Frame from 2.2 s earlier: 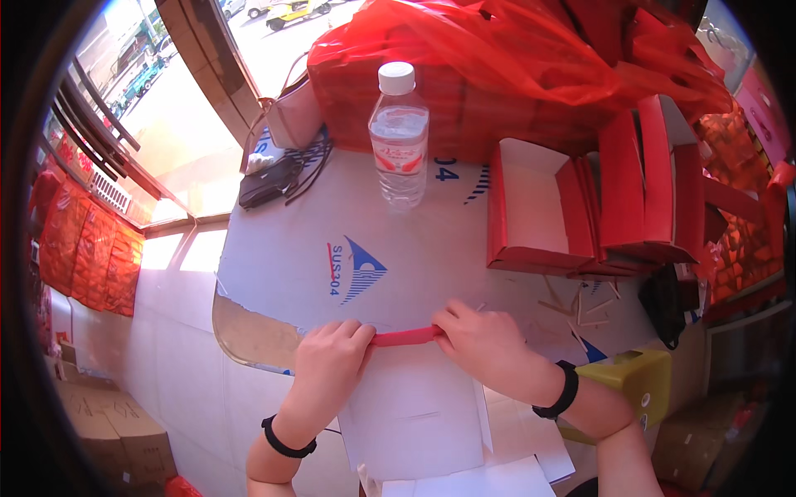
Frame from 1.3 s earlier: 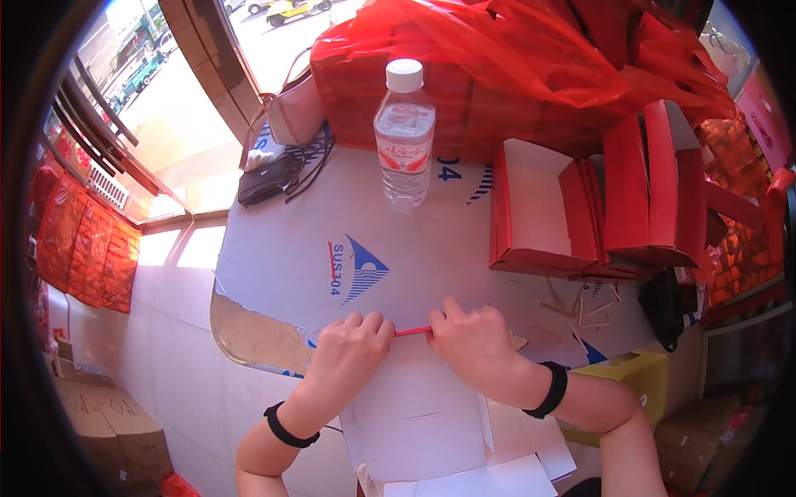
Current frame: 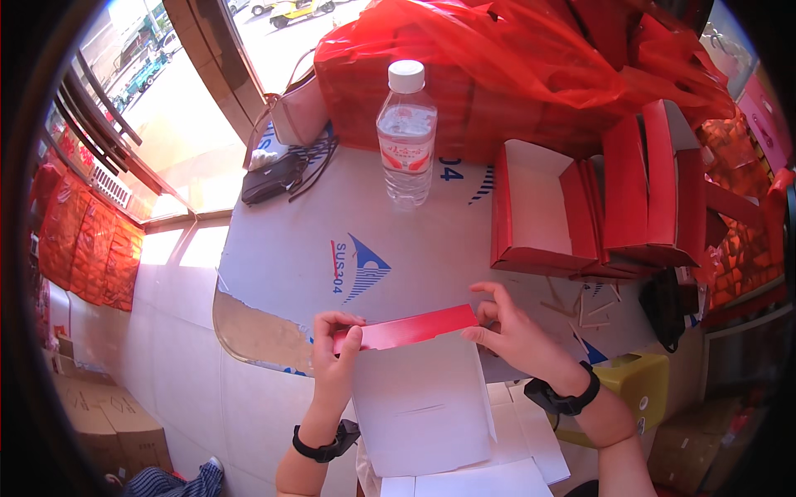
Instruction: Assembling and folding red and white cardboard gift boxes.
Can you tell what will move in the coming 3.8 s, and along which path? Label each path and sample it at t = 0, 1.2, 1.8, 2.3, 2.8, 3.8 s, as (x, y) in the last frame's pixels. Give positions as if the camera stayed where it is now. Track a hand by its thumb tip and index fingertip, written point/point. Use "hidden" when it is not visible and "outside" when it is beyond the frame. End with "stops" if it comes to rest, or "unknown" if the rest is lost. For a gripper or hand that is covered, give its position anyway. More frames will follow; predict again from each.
left hand: (355, 328)/(349, 321) (366, 337)/(372, 325) (347, 367)/(337, 329) (328, 347)/(327, 321) (332, 343)/(339, 328) (360, 341)/(352, 339)
right hand: (466, 325)/(467, 304) (468, 342)/(459, 307) (463, 336)/(460, 312) (465, 333)/(461, 312) (465, 334)/(462, 313) (468, 319)/(472, 316)

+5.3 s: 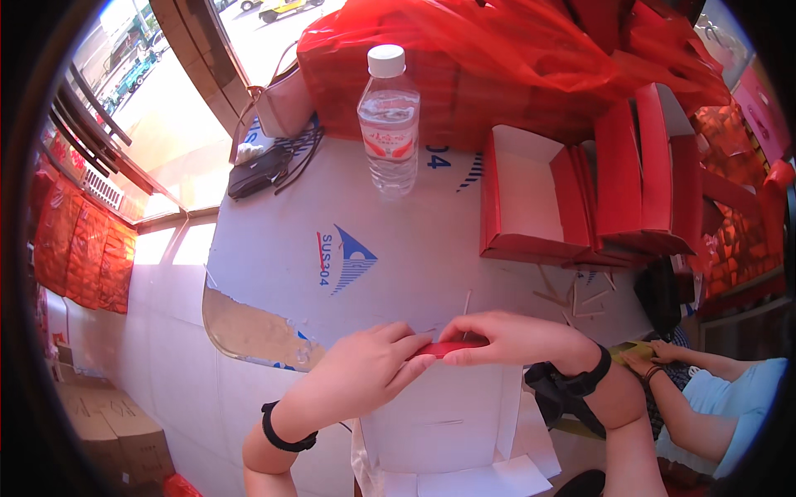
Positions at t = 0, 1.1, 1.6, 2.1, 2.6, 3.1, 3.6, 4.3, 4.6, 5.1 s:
red and white cardboard box tray: (435, 408) (438, 411) (399, 369) (385, 333) (384, 331) (411, 337) (416, 342) (421, 346) (414, 342) (423, 336)
left hand: (421, 358)/(423, 341) (429, 359)/(425, 347) (369, 312)/(375, 298) (296, 289)/(297, 264) (329, 398)/(322, 359) (375, 393)/(360, 379) (378, 382)/(358, 379) (383, 388)/(364, 382) (425, 401)/(414, 380) (421, 375)/(424, 364)
right hand: (445, 358)/(447, 343) (449, 365)/(445, 346) (495, 298)/(484, 289) (490, 343)/(462, 327) (480, 357)/(463, 342) (482, 360)/(485, 346) (482, 361)/(493, 351) (485, 369)/(497, 359) (486, 372)/(493, 361) (495, 371)/(499, 356)

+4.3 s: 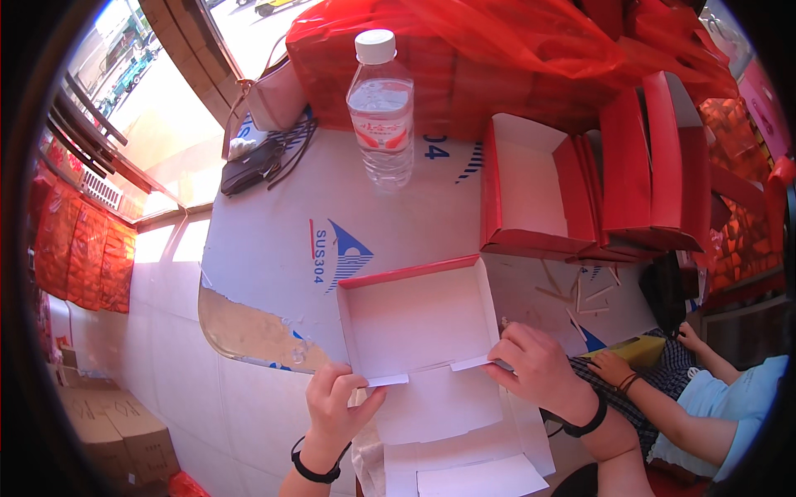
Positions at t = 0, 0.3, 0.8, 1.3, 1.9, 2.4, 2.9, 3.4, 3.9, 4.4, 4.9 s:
red and white cardboard box tray: (420, 344) (413, 340) (422, 334) (424, 336) (427, 338) (436, 340) stops
thin cardboard strip: hidden (425, 364) (436, 357) (434, 356) (276, 318) stops
left hand: (382, 387)/(362, 381) (425, 402)/(413, 381) (421, 373)/(424, 362) (422, 362)/(416, 363) (358, 388)/(340, 349) (389, 379)/(371, 375) (388, 376)/(379, 375) (369, 391)/(382, 376) (371, 404)/(380, 376) (370, 395)/(384, 372) (372, 387)/(384, 368)
right hand: (487, 368)/(499, 358) (488, 371)/(495, 361) (496, 370)/(501, 355) (496, 370)/(500, 355) (499, 368)/(507, 353) (501, 359)/(512, 353) (500, 361)/(502, 353) (516, 364)/(497, 347) (515, 374)/(488, 349) (518, 365)/(487, 346) (518, 364)/(486, 346)

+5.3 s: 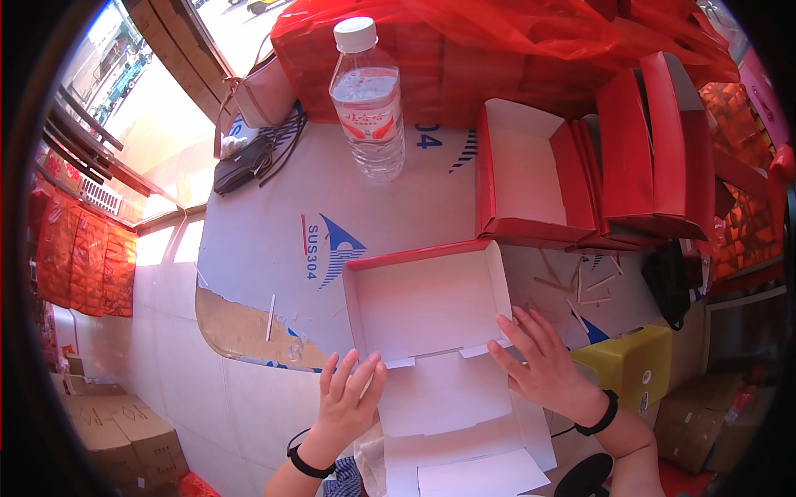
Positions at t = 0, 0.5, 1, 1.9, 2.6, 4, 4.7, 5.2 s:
red and white cardboard box tray: (432, 334) (431, 336) (431, 325) (429, 315) (428, 307) (432, 318) (434, 314) (435, 325)
left hand: (370, 385)/(382, 365) (372, 383)/(382, 365) (386, 380)/(387, 372) (376, 367)/(379, 360) (367, 348)/(360, 327) (417, 376)/(417, 370) (431, 380)/(419, 371) (418, 384)/(416, 380)
right hand: (517, 359)/(485, 341) (513, 360)/(483, 342) (508, 355)/(486, 347) (506, 348)/(497, 334) (497, 337)/(490, 319) (471, 367)/(471, 364) (470, 365)/(471, 365) (472, 374)/(473, 374)

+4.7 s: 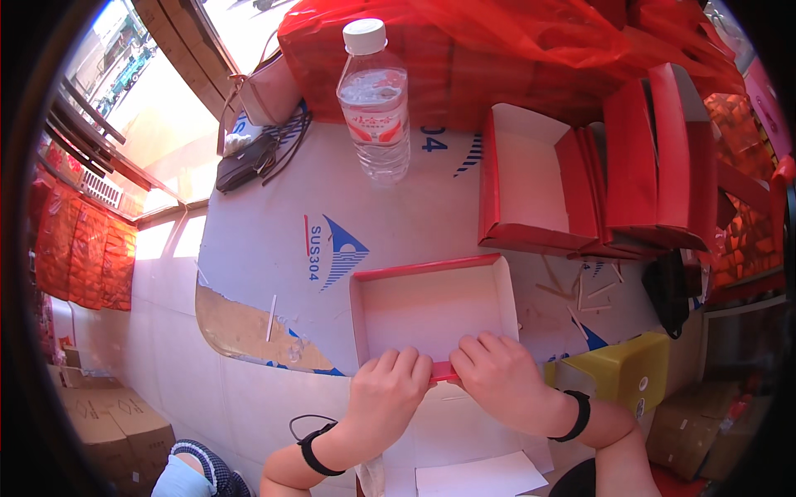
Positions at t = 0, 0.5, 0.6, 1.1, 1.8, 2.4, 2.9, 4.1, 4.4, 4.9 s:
left hand: (430, 383)/(419, 375) (417, 387)/(415, 384) (417, 386)/(416, 384) (413, 386)/(416, 385) (416, 389)/(419, 383) (420, 388)/(421, 385) stops
right hand: (469, 369)/(470, 369) (470, 378)/(471, 378) (470, 379)/(470, 378) (470, 377)/(471, 377) (468, 379)/(469, 379) (465, 379)/(468, 379) (461, 381)/(462, 378) (462, 379)/(464, 379) (461, 378)/(464, 379) (432, 420)/(418, 381)

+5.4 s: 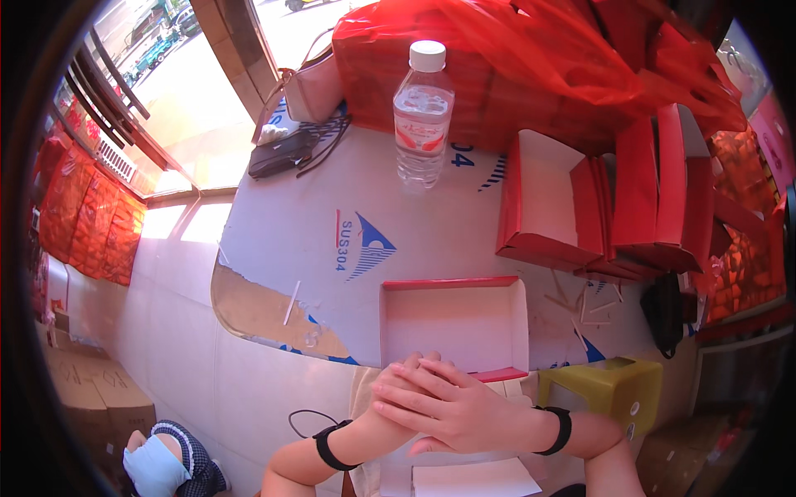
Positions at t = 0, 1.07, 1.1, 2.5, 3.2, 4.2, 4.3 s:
red and white cardboard box tray: (454, 328) (440, 334) (442, 336) (561, 189) stops
flat white cardboard box blank: (461, 470) (461, 470) (461, 470) (461, 470) (473, 418) (214, 227) (351, 247)
left hand: (441, 392)/(453, 367) (408, 394)/(421, 382) (409, 397)/(423, 386) outside/(470, 485) (421, 465)/(428, 457) (168, 392)/(153, 371) (289, 386)/(286, 369)
right hand: (404, 443)/(388, 390) (521, 378)/(504, 363) (524, 379)/(507, 368) (568, 314)/(576, 295) (581, 339)/(580, 329) (584, 338)/(582, 333) (566, 347)/(564, 344)

